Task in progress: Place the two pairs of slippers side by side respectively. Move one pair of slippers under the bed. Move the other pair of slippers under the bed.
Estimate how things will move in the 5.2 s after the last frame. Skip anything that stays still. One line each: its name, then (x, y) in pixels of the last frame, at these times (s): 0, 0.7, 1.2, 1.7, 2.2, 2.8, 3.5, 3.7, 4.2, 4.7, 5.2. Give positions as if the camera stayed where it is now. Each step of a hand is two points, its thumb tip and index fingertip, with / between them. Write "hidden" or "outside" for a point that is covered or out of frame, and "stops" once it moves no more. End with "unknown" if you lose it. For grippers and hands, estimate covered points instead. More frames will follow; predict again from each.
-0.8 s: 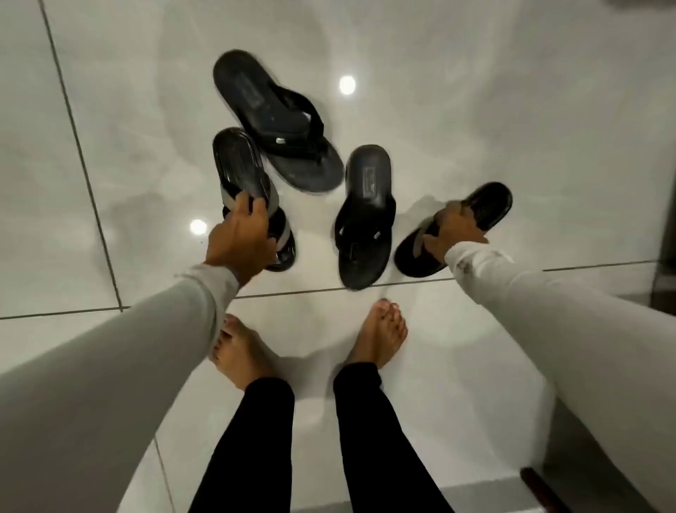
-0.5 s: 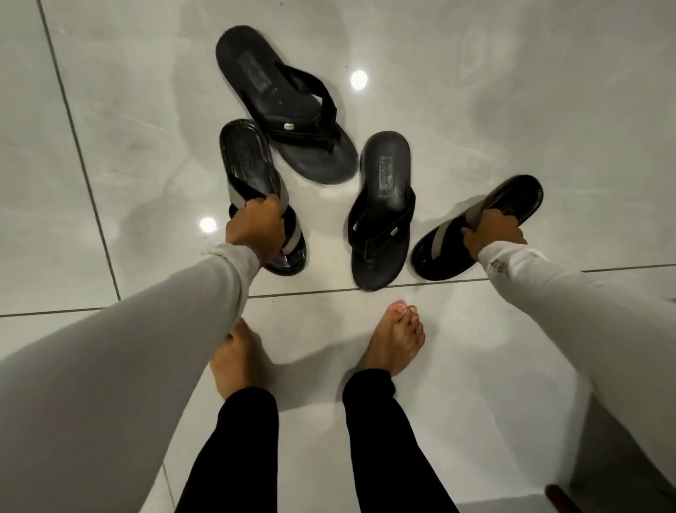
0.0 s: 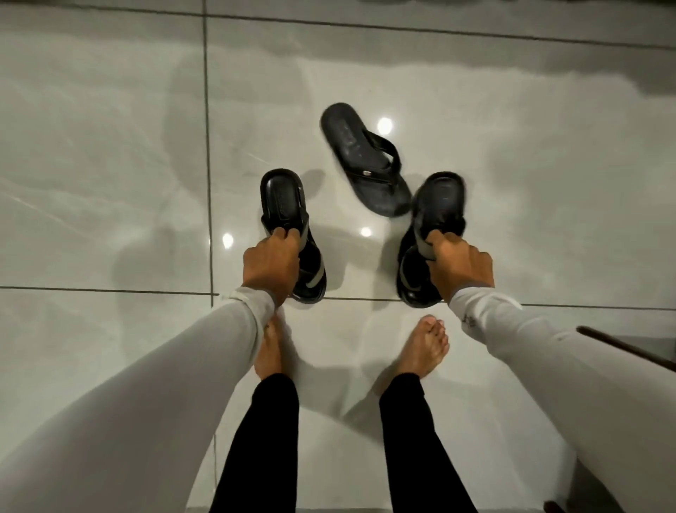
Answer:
glossy black sandal with grey straps: (293, 236) (229, 227) (231, 229) (231, 229) (231, 229) (231, 229) (231, 229) (231, 229) (231, 229) (231, 229) (226, 227)
glossy black sandal with grey straps: (431, 239) (272, 230) stops
matte black flip-flop: (367, 160) (367, 160) (367, 160) (366, 164) (392, 220) (416, 207) (513, 137) (530, 118) (538, 117) stops
matte black flip-flop: (425, 241) (425, 241) (425, 241) (433, 252) (453, 231) (459, 210) (551, 148) (569, 130) (577, 128) (581, 138) (581, 138)
left hand: (295, 257)/(291, 241) (214, 239)/(214, 224) (283, 234)/(280, 211) (402, 192)/(390, 168) (415, 234)/(413, 222) (443, 226)/(442, 210) (545, 160)/(546, 139) (564, 142)/(565, 120) (576, 143)/(575, 119) (496, 187)/(494, 145) (248, 250)/(243, 218)
right hand: (435, 260)/(434, 242) (267, 242)/(265, 216) (382, 279)/(397, 243) (431, 281)/(426, 272) (457, 250)/(447, 238) (468, 227)/(459, 218) (570, 161)/(561, 153) (585, 142)/(579, 135) (593, 146)/(590, 124) (546, 181)/(552, 137) (309, 239)/(298, 209)

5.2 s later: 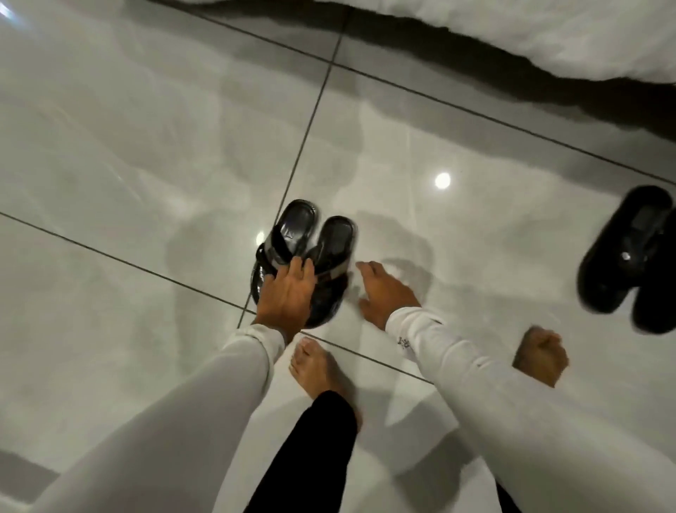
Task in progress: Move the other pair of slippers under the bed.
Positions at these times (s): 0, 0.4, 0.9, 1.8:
glossy black sandal with grey straps: (281, 252) (286, 248) (321, 227) (364, 172)
glossy black sandal with grey straps: (328, 271) (323, 272) (359, 237) (411, 171)
left hand: (302, 291)/(307, 258) (289, 273)/(289, 262) (331, 231)/(327, 220) (378, 159)/(378, 150)
right hand: (363, 300)/(361, 266) (326, 301)/(318, 263) (361, 252)/(357, 228) (423, 175)/(419, 156)

